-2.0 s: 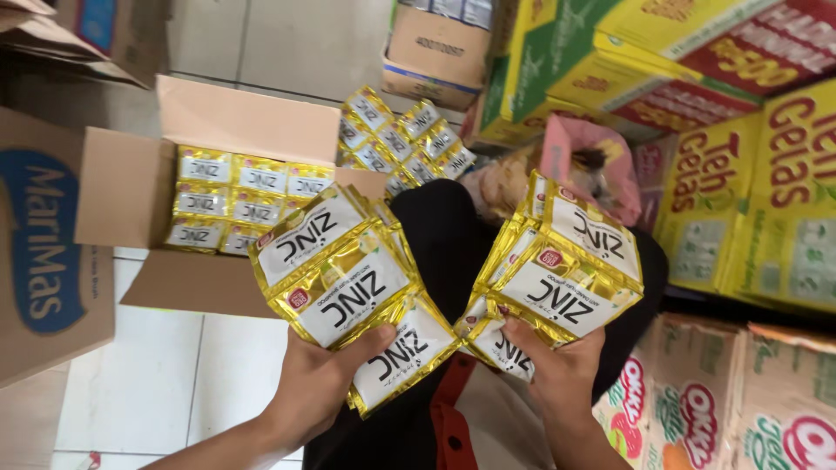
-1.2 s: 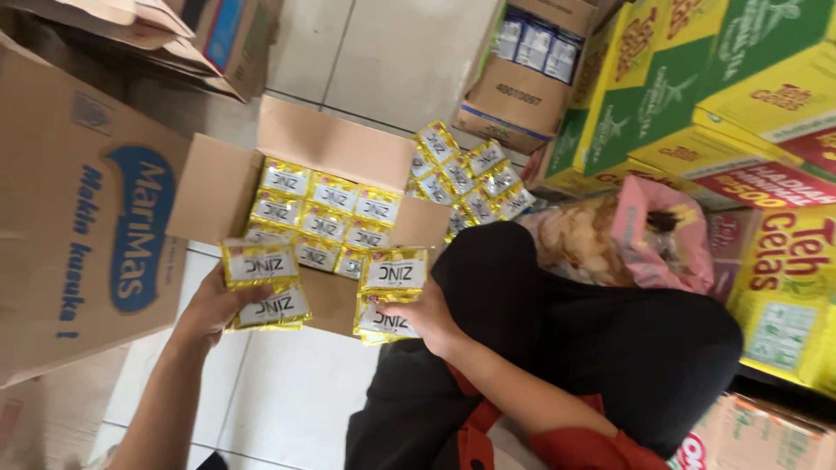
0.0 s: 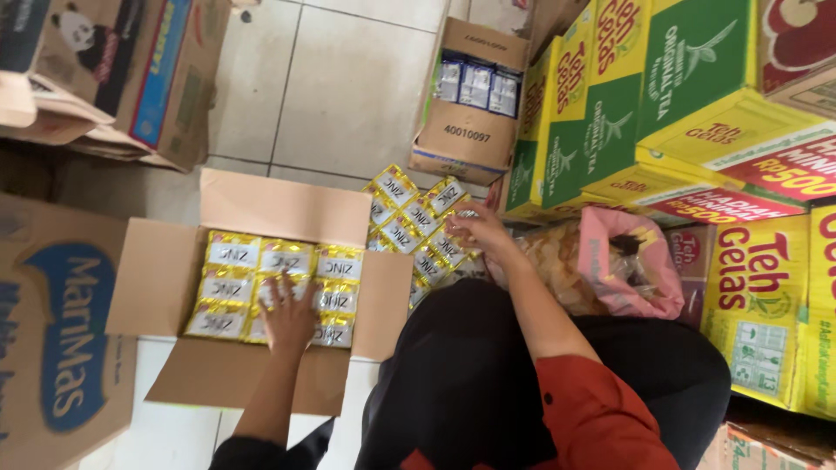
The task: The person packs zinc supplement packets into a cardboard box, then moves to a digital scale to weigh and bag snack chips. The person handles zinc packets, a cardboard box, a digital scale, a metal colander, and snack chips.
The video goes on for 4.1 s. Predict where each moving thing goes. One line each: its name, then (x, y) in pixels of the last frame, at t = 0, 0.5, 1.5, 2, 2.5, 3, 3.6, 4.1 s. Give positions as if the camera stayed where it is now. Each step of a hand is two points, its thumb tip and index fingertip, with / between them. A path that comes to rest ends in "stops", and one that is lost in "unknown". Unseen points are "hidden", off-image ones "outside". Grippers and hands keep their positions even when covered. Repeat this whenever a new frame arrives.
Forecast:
stack of yellow ZINC sachets: (451, 235) (451, 235) (450, 238) (486, 154) (266, 248) (274, 293) (322, 285) (322, 285)
left hand: (315, 313)/(314, 280) (383, 323)/(368, 293) (361, 327)/(378, 300) (368, 236)/(360, 213) (256, 218)/(266, 163) (167, 342)/(216, 275) (325, 326)/(304, 319) (384, 332)/(359, 297)
right hand: (455, 219)/(453, 208) (437, 266)/(470, 230) (458, 224)/(461, 218) (492, 158)/(495, 133) (348, 186)/(334, 137) (310, 252)/(301, 217) (424, 199)/(426, 175) (434, 254)/(450, 223)

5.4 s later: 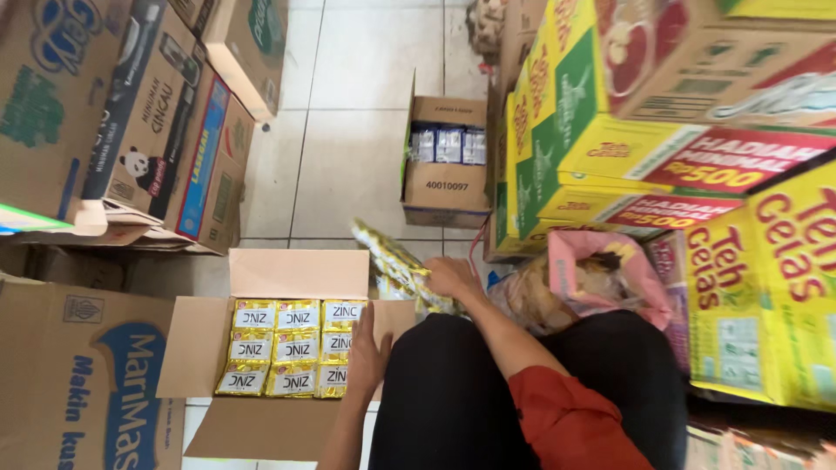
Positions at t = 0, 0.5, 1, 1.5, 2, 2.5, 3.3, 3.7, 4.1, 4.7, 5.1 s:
stack of yellow ZINC sachets: hidden hidden (587, 434) (594, 446) (599, 462) outside (564, 463) (575, 456) (582, 449) outside (532, 400)
stack of yellow ZINC sachets: (398, 268) (455, 301) (477, 426) (476, 437) (481, 459) outside (464, 469) (461, 455) (466, 443) (461, 435) (447, 445)
left hand: (393, 331)/(368, 299) (439, 296)/(450, 276) outside (534, 379)/(528, 351) (545, 412)/(548, 386) (536, 417)/(536, 392) (489, 407)/(494, 390) (488, 392)/(493, 382) (500, 378)/(504, 364) (496, 363)/(497, 351) (468, 340)/(491, 325)
right hand: (427, 281)/(422, 274) (553, 299)/(533, 285) outside (559, 392)/(573, 322) (562, 411)/(572, 391) (628, 450)/(619, 411) (629, 436)/(576, 393) (549, 452)/(555, 395) (559, 442)/(575, 405) (729, 465)/(811, 440) (513, 389)/(532, 340)

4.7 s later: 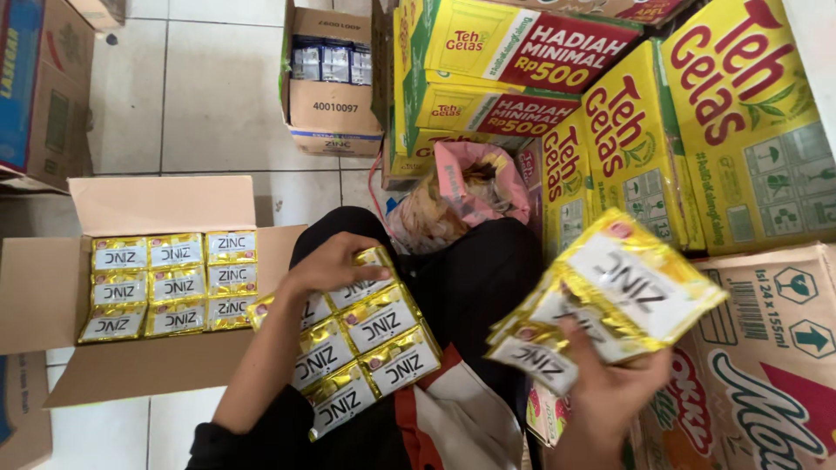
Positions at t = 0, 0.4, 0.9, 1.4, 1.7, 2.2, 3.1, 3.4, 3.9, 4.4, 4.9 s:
stack of yellow ZINC sachets: (601, 307) (395, 277) (202, 302) (226, 280) stops
stack of yellow ZINC sachets: (350, 339) (337, 351) (348, 337) (341, 341) (354, 343) (352, 341) (342, 348) (334, 333) (325, 322) (317, 320) (312, 298)
stack of yellow ZINC sachets: hidden hidden (400, 317) (394, 321) (402, 320) (397, 320) (398, 328) (387, 314) (393, 304) (392, 301) (396, 275)
left hand: (387, 277)/(389, 268) (356, 256)/(380, 242) (222, 302)/(212, 287) (242, 273)/(211, 252) (253, 291)/(220, 259) (335, 282)/(335, 276) (352, 316)/(353, 303) (337, 290)/(339, 272) (322, 307)/(293, 301) (329, 322)/(318, 293) (323, 301)/(311, 280)
right hand: (562, 323)/(615, 294) (398, 293)/(415, 249) (308, 327)/(323, 256) (360, 289)/(388, 229) (395, 286)/(421, 232) (377, 290)/(373, 238) (370, 316)/(381, 300) (364, 289)/(364, 265) (393, 294)/(418, 269) (380, 315)/(381, 277) (381, 296)/(388, 268)

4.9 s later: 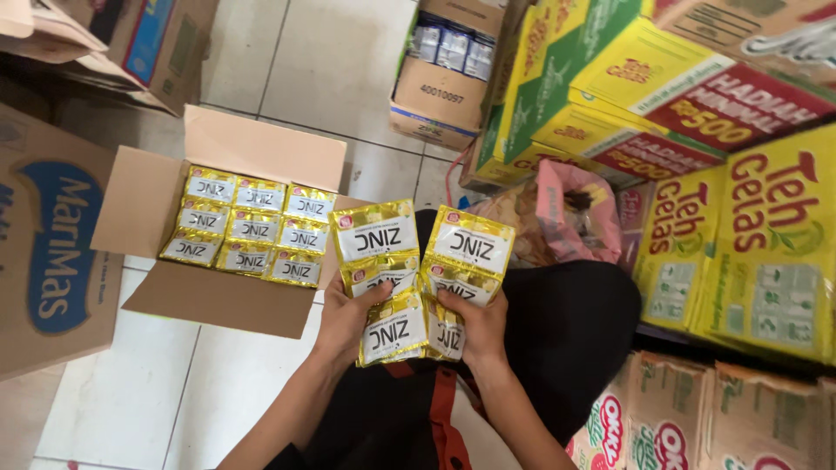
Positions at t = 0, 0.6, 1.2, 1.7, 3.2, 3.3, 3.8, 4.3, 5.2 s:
stack of yellow ZINC sachets: (383, 281) (210, 257) (211, 233) (219, 233) (219, 233) (219, 233) hidden hidden hidden
stack of yellow ZINC sachets: (461, 278) (456, 221) (257, 229) stops
cardboard box of yellow sachets: (244, 225) (244, 225) (244, 225) (244, 225) (252, 234) (258, 235) (254, 231) (255, 233) (243, 236)
left hand: (389, 285)/(381, 260) (227, 269)/(204, 254) (204, 254)/(179, 216) (233, 265)/(184, 244) (133, 270)/(136, 268) (185, 263)/(169, 269) (225, 268)/(133, 291) (231, 291)/(156, 338) (251, 265)/(175, 289)
right hand: (442, 294)/(455, 269) (456, 230)/(481, 208) (272, 272)/(298, 247) (330, 246)/(358, 222) (323, 278)/(329, 239) (321, 269)/(328, 229) (330, 236)/(337, 154) (337, 229)/(336, 146) (326, 221)/(329, 203)

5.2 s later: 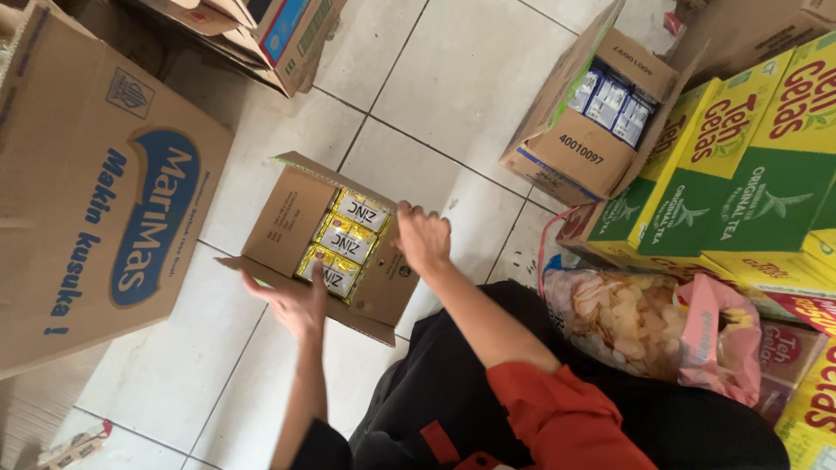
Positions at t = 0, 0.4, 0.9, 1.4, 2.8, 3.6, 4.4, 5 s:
stack of yellow ZINC sachets: (344, 242) (344, 242) (344, 242) (350, 262) (664, 97) (699, 109) stops
cardboard box of yellow sachets: (333, 248) (339, 245) (338, 244) (332, 264) (616, 100) (606, 108) stops
small clear bag of chips: hidden hidden hidden hidden hidden (641, 310) (633, 303) outside
left hand: (320, 265)/(243, 271) (364, 272)/(304, 274) (364, 264)/(300, 266) (297, 317)/(282, 330) (530, 111)/(540, 70) (672, 338)/(694, 324) (671, 310)/(695, 294) (794, 404)/(805, 374)
right hand: (403, 236)/(411, 218) (398, 250)/(393, 220) (387, 245)/(396, 239) (395, 257)/(412, 271) (591, 189)/(648, 169) (609, 308)/(637, 315) (619, 290)/(623, 291) outside

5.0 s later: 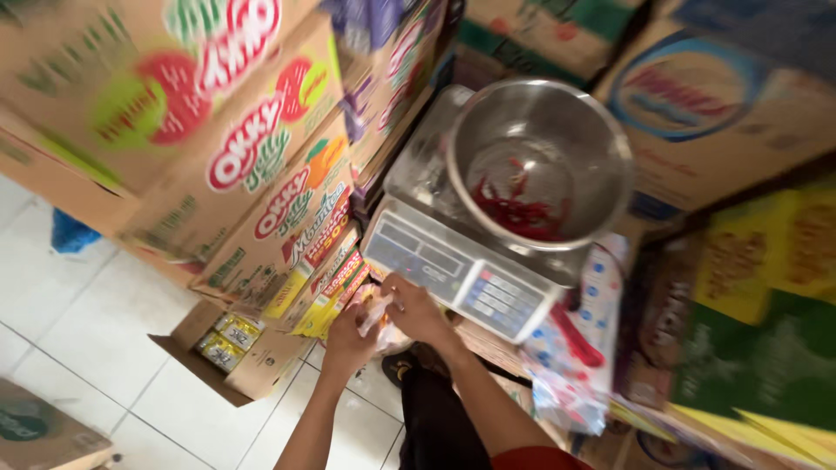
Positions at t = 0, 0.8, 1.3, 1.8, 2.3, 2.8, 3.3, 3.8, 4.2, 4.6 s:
small clear bag of chips: (379, 317) (485, 176) (579, 114) (546, 153) stops
bunch of red chilies: (519, 211) (519, 211) (516, 195) (508, 187) (494, 196) (590, 142) (571, 141) (623, 125) (746, 192) outside
left hand: (379, 322)/(367, 313) (452, 153)/(449, 137) (554, 116)/(552, 104) (507, 190)/(477, 161) (501, 188)/(490, 189) (476, 191)/(477, 177) (476, 220)/(472, 197) (509, 217)/(506, 216) (544, 234)/(553, 232) (584, 375)/(586, 379)
right hand: (390, 307)/(387, 293) (468, 215)/(480, 188) (468, 236)/(488, 235) (466, 254)/(485, 255) (467, 263)/(471, 252) (530, 226)/(520, 217) (504, 221)/(500, 215) (555, 196)/(548, 184) (614, 270)/(605, 251) (627, 463)/(630, 446)

